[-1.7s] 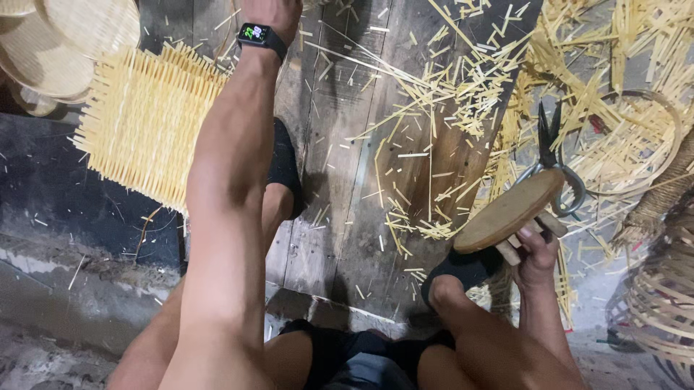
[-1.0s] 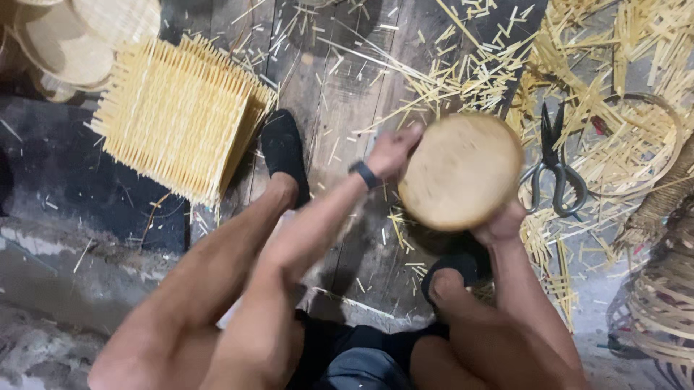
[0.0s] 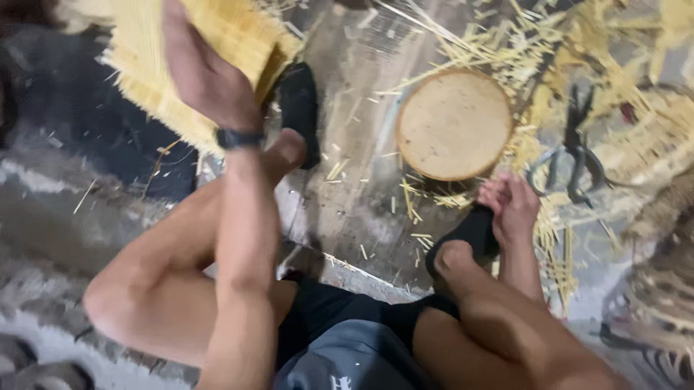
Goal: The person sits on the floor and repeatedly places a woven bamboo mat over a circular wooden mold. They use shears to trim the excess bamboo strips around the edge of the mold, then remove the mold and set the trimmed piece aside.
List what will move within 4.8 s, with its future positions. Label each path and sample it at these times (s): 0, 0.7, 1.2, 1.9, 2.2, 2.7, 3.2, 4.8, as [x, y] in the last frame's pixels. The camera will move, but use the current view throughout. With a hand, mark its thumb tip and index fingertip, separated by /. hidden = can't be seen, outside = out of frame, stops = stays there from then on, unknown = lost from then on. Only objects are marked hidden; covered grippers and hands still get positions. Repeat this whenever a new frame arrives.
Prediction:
woven bamboo mat: [184, 60] [460, 130] [437, 118] [469, 133] stops
thin bamboo hoop: [641, 135] [641, 135] [636, 140] [604, 142] [581, 144] [485, 116] [457, 124] [463, 139]
left hand: [218, 43]/[198, 23] [403, 127]/[392, 111] [388, 125]/[383, 115] [541, 94]/[547, 60] [508, 68]/[514, 98] [424, 61]/[428, 74] [407, 104]/[410, 87] [469, 82]/[456, 84]
right hand: [517, 175]/[501, 175] [498, 163]/[503, 155] [605, 183]/[615, 174] unknown

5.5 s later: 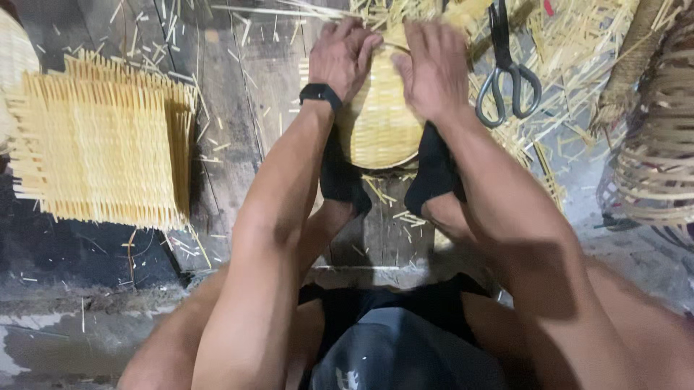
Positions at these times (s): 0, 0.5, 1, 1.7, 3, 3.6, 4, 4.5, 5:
round wooden mold: hidden hidden hidden hidden [384, 91] [383, 110] [387, 103] [393, 107] [394, 107]
woven bamboo mat: [386, 103] [381, 100] [383, 109] [381, 105] [395, 95] [384, 120] [390, 114] [399, 114] [402, 115]
thin bamboo hoop: [388, 106] [379, 102] [381, 106] [382, 101] [387, 90] [383, 113] [386, 107] [392, 110] [392, 110]
black metal shears: [504, 67] [504, 67] [504, 67] [504, 67] [522, 102] [465, 131] [456, 110] [459, 89] [463, 85]
left hand: [378, 39]/[373, 36] [382, 24]/[362, 45] [377, 31]/[356, 32] [330, 65]/[313, 75] [395, 122]/[365, 68] [377, 143]/[374, 101] [423, 116]/[377, 77] [425, 118]/[390, 71] [414, 140]/[409, 83]
right hand: [396, 58]/[412, 30] [418, 44]/[419, 56] [416, 20]/[421, 37] [355, 33]/[364, 26] [497, 128]/[502, 131] [443, 143]/[458, 150] [461, 134]/[484, 116] [466, 104]/[481, 96] [472, 97]/[491, 85]

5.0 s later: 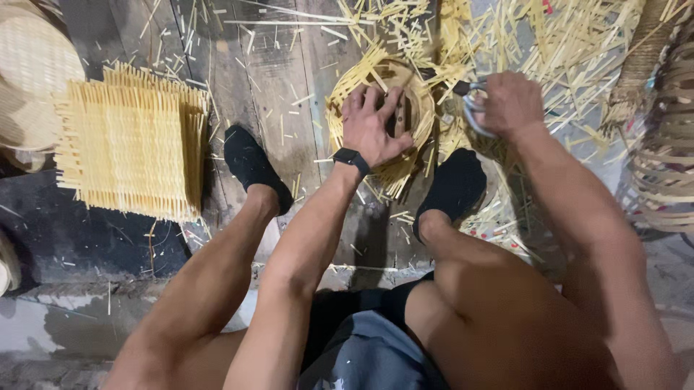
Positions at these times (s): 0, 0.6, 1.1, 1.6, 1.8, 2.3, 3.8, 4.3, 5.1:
round wooden mold: [387, 110] [393, 114] [387, 115] [377, 115] [381, 116] [382, 120] [382, 118] [384, 115] [394, 127]
black metal shears: [464, 89] [454, 85] [456, 83] [449, 92] [443, 90] [452, 94] [450, 93] [514, 43] [519, 69]
left hand: [408, 141]/[400, 87] [404, 138]/[372, 81] [386, 148]/[386, 85] [394, 138]/[352, 94] [389, 143]/[361, 92] [377, 148]/[382, 93] [381, 152]/[387, 91] [380, 146]/[389, 93] [384, 72]/[378, 65]
right hand: [472, 99]/[492, 88] [465, 95]/[485, 90] [476, 97]/[491, 97] [465, 89]/[476, 92] [459, 94]/[468, 95] [470, 99]/[488, 95] [468, 108]/[490, 105] [515, 40]/[529, 39] [438, 100]/[444, 103]

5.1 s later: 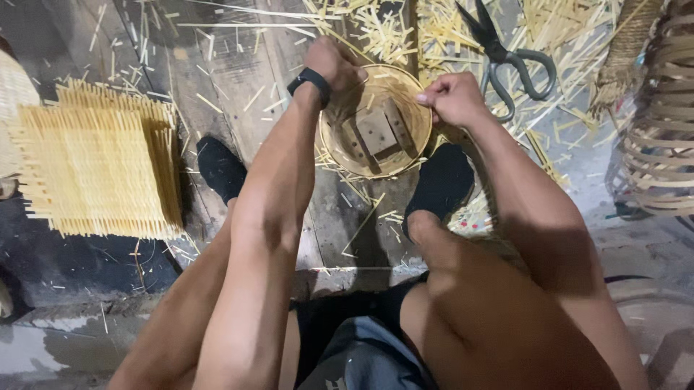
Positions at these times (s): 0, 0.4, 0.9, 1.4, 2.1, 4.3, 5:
round wooden mold: [375, 127] [378, 127] [382, 129] [378, 112] [392, 132] [509, 76] [363, 81]
woven bamboo mat: [375, 120] [379, 122] [382, 125] [379, 108] [382, 104] hidden hidden
thin bamboo hoop: [375, 120] [379, 122] [382, 125] [379, 108] [384, 106] hidden hidden
left hand: [359, 70]/[352, 63] [331, 83]/[324, 95] [332, 118]/[325, 115] [360, 150]/[360, 152] [362, 118]/[358, 97] outside [193, 125]/[156, 102]
right hand: [419, 96]/[426, 98] [424, 122]/[435, 117] [428, 128]/[429, 129] [418, 136]/[416, 136] [377, 150]/[420, 96] [491, 90]/[558, 34] [416, 99]/[412, 96]

